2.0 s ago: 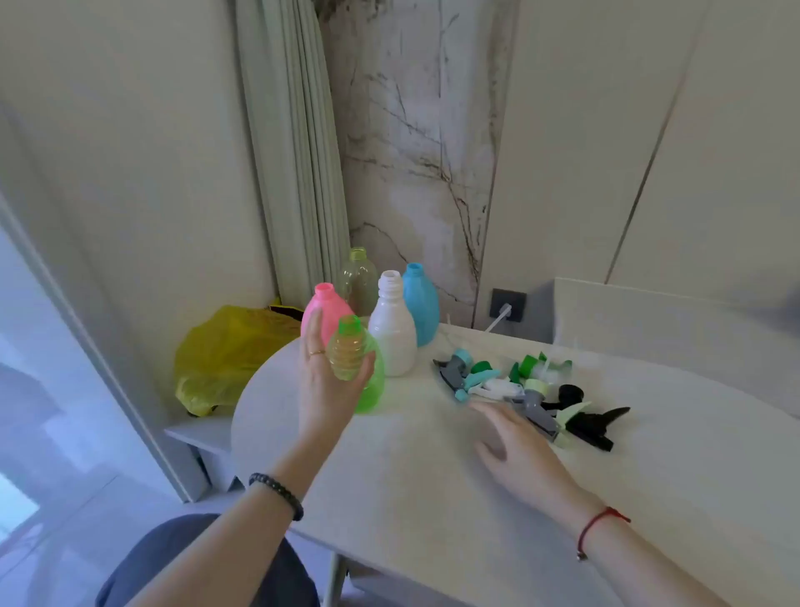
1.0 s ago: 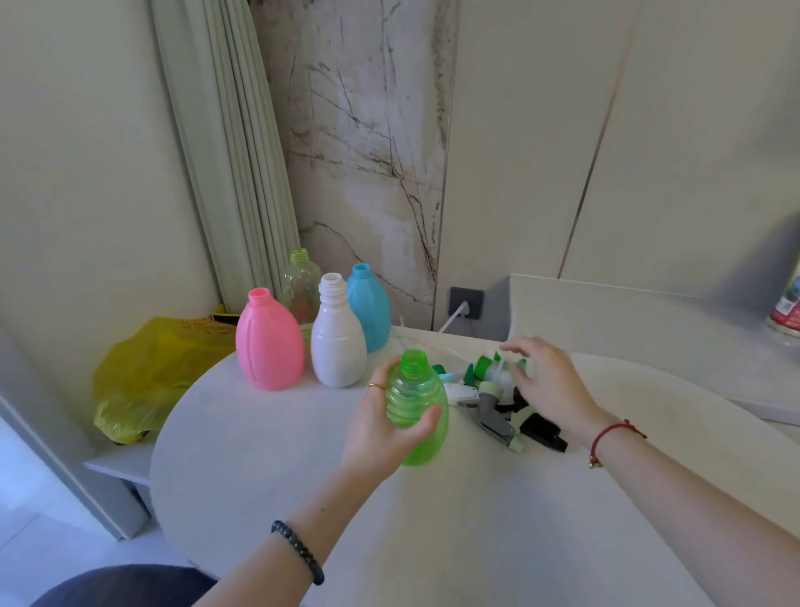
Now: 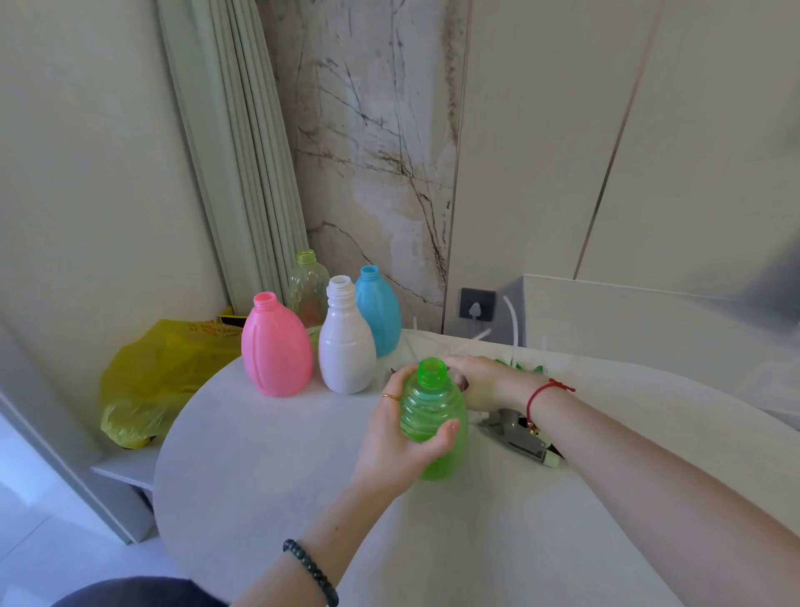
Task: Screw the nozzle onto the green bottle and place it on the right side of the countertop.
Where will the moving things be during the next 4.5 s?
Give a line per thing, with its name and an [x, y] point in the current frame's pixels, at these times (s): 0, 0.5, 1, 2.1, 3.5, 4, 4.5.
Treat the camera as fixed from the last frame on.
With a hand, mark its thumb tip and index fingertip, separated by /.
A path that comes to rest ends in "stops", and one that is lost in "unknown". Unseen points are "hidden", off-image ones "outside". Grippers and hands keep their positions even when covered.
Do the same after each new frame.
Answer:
white and green spray nozzle: [473, 386] [476, 378] [550, 200] [449, 347] [425, 343] [428, 337] [431, 338]
right hand: [443, 396]/[432, 381] [468, 379]/[454, 353] [569, 131]/[541, 190] [423, 351]/[435, 348] [423, 372]/[422, 355] [418, 378]/[423, 360] [416, 384]/[424, 363]

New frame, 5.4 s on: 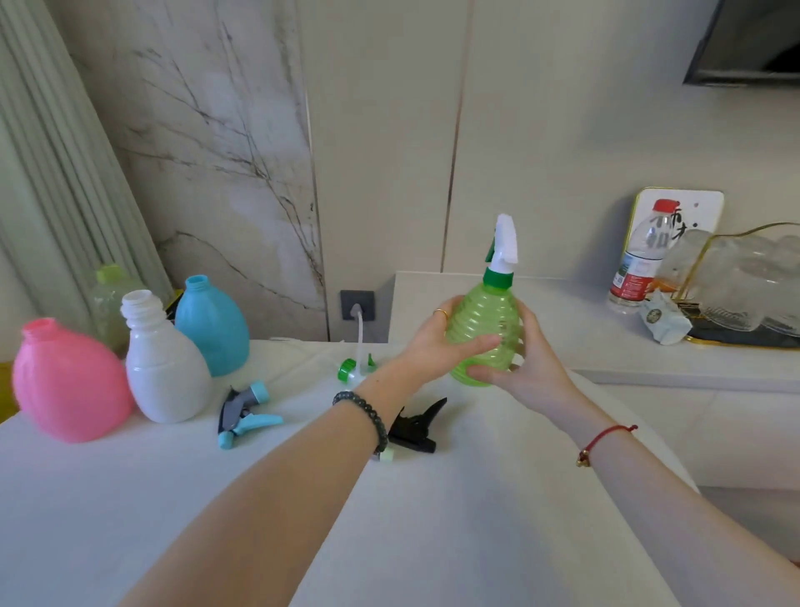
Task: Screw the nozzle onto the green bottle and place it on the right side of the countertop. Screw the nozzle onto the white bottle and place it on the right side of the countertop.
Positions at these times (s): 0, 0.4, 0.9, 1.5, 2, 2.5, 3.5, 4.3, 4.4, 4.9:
green ribbed bottle: [485, 333] [506, 333] [493, 336] stops
white bottle: [165, 363] [165, 363] [165, 363] [165, 363] [186, 372] [259, 442] [266, 435] stops
white and green spray nozzle: [502, 249] [516, 269] stops
translucent and green spray nozzle: [359, 373] [359, 373] [359, 373] [359, 373] [359, 373] [359, 373] [343, 352] [222, 67] [197, 96] [200, 323]
left hand: [497, 341]/[474, 301] [508, 342]/[492, 317] [434, 361]/[411, 320] [132, 343]/[97, 296] [201, 355]/[182, 293] [279, 424]/[271, 363] [281, 424]/[265, 371] stops
right hand: [466, 372]/[497, 299] [488, 367]/[516, 310] [495, 312]/[547, 272] [125, 331]/[147, 294] [121, 347]/[161, 305] [209, 422]/[238, 372] [348, 358]/[345, 329] [217, 62]/[289, 112] [205, 97]/[275, 142] [200, 330]/[261, 331]

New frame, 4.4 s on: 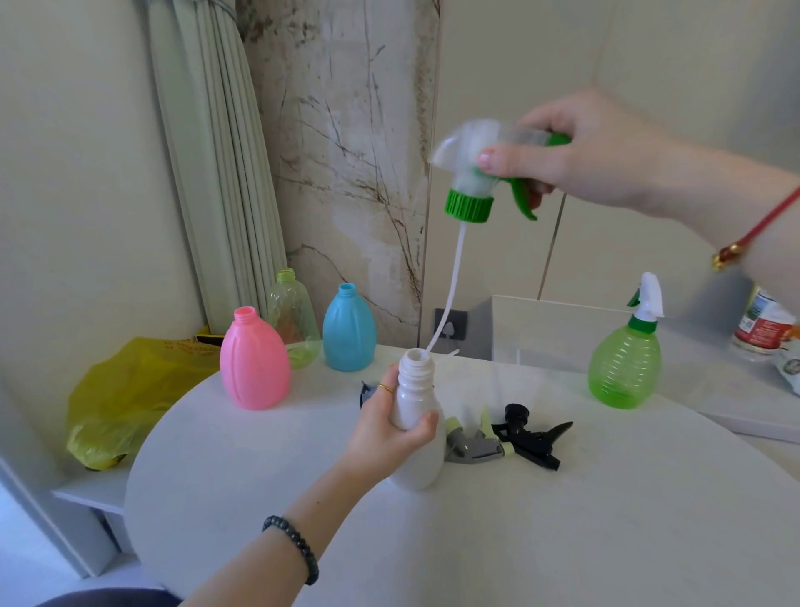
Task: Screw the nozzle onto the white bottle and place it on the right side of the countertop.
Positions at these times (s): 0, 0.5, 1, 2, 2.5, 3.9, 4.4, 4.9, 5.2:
translucent and green spray nozzle: [494, 156] [417, 321] [423, 325] [426, 326] [403, 342] [409, 328] [418, 326] stops
left hand: [437, 416]/[427, 370] [436, 413]/[428, 368] [438, 414]/[429, 369] [428, 362]/[428, 359] [427, 368]/[432, 379] [441, 388]/[430, 371] [439, 393]/[433, 368] [445, 416]/[423, 378] [450, 420]/[426, 377]
right hand: [473, 153]/[506, 185] [403, 327]/[440, 333] [414, 334]/[447, 343] [443, 312]/[411, 313] [406, 360]/[397, 340] [396, 366]/[402, 342] [386, 366]/[407, 347] [399, 366]/[395, 353] [398, 359]/[395, 350]

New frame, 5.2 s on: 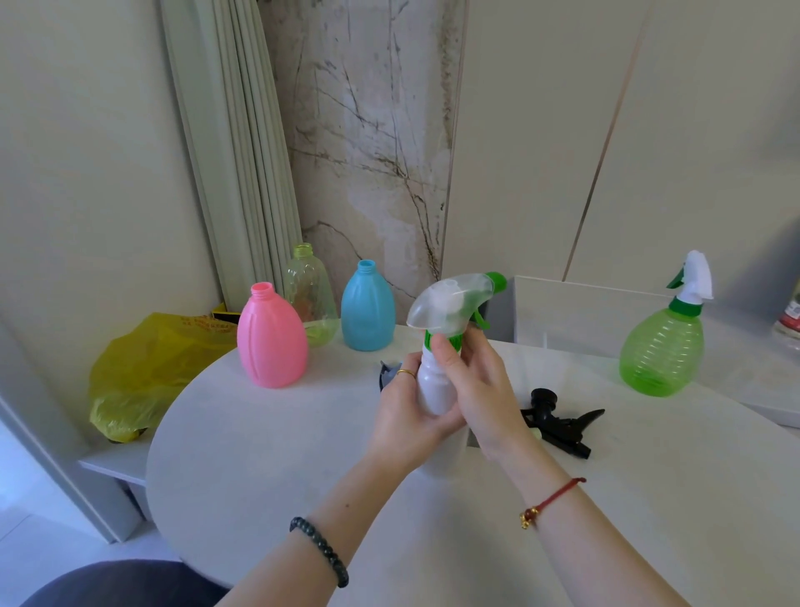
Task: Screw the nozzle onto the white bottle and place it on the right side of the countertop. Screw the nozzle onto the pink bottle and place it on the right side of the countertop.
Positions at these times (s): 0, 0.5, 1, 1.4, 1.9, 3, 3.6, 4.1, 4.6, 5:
white bottle: [440, 409] [437, 411] [443, 408] [554, 333] [601, 339] [591, 343] stops
pink bottle: [271, 338] [271, 338] [271, 338] [271, 338] [271, 338] [271, 338] [302, 343] [453, 442] [440, 425] [441, 427]
translucent and green spray nozzle: [452, 303] [457, 305] [461, 306] [605, 219] [625, 256] stops
black spray nozzle: [559, 426] [559, 426] [559, 426] [559, 426] [559, 426] [559, 426] [559, 426] [547, 421] [586, 310] [588, 227]
left hand: [479, 404]/[451, 359] [466, 405]/[449, 356] [475, 403]/[458, 358] [586, 332]/[547, 289] [637, 336]/[590, 309] [317, 303]/[260, 265] [332, 348]/[281, 305] [480, 467]/[447, 386] [464, 445]/[430, 367] [462, 446]/[427, 369]
right hand: [425, 339]/[421, 330] [427, 340]/[426, 336] [426, 350]/[434, 329] [567, 251]/[553, 250] [608, 355]/[620, 315] [350, 339]/[360, 287] [313, 367]/[312, 300] [546, 442]/[529, 391] [569, 297]/[559, 291] [552, 214]/[533, 241]

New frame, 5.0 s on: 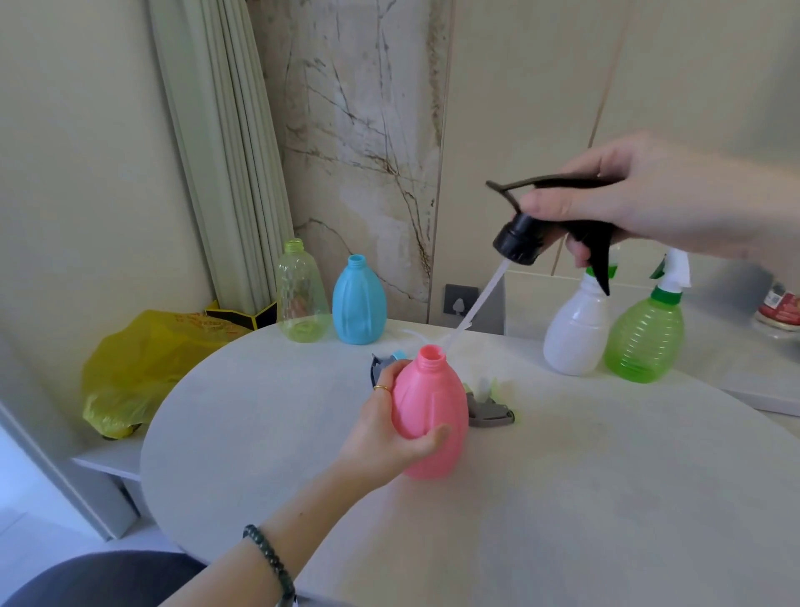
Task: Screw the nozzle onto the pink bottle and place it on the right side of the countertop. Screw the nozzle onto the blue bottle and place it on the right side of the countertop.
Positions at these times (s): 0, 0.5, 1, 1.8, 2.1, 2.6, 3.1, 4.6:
pink bottle: [430, 414] [431, 416] [434, 421] [432, 421] [431, 420] [431, 422] [432, 425] [502, 323]
black spray nozzle: [559, 214] [446, 328] [448, 341] [419, 332] [434, 328] [437, 326] [442, 330] [521, 255]
left hand: [449, 430]/[416, 358] [447, 428]/[415, 356] [450, 362]/[446, 360] [452, 399]/[441, 364] [451, 397]/[442, 356] [456, 400]/[441, 370] [461, 453]/[425, 377] [467, 318]/[436, 276]
right hand: [525, 202]/[511, 230] [419, 343]/[428, 342] [394, 335]/[428, 367] [417, 363]/[415, 355] [413, 371]/[421, 334] [416, 369]/[416, 346] [407, 408]/[430, 358] [477, 287]/[483, 261]

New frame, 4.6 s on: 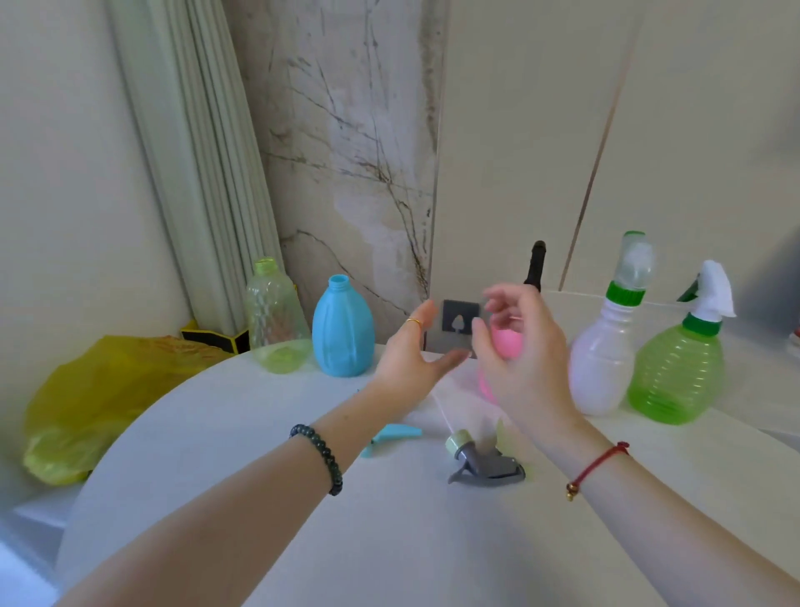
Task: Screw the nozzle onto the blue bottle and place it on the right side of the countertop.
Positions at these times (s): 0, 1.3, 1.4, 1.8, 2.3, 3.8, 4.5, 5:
blue bottle: [342, 328] [299, 436] [283, 450] [250, 484] [359, 475] stops
gray and blue spray nozzle: [381, 437] [381, 437] [381, 437] [311, 381] [360, 162] [294, 394] [349, 378] [348, 386]
left hand: [465, 351]/[429, 299] [327, 438]/[292, 364] [306, 457]/[278, 375] [266, 496]/[251, 406] [389, 493]/[354, 401] [402, 489]/[363, 403] [399, 483]/[364, 402] [402, 489]/[363, 405]
right hand: [476, 319]/[483, 289] [371, 349]/[349, 325] [395, 396]/[361, 378] [341, 371]/[322, 348] [374, 196]/[376, 172] [326, 410]/[358, 366] [333, 419]/[400, 347] [334, 421]/[401, 363]

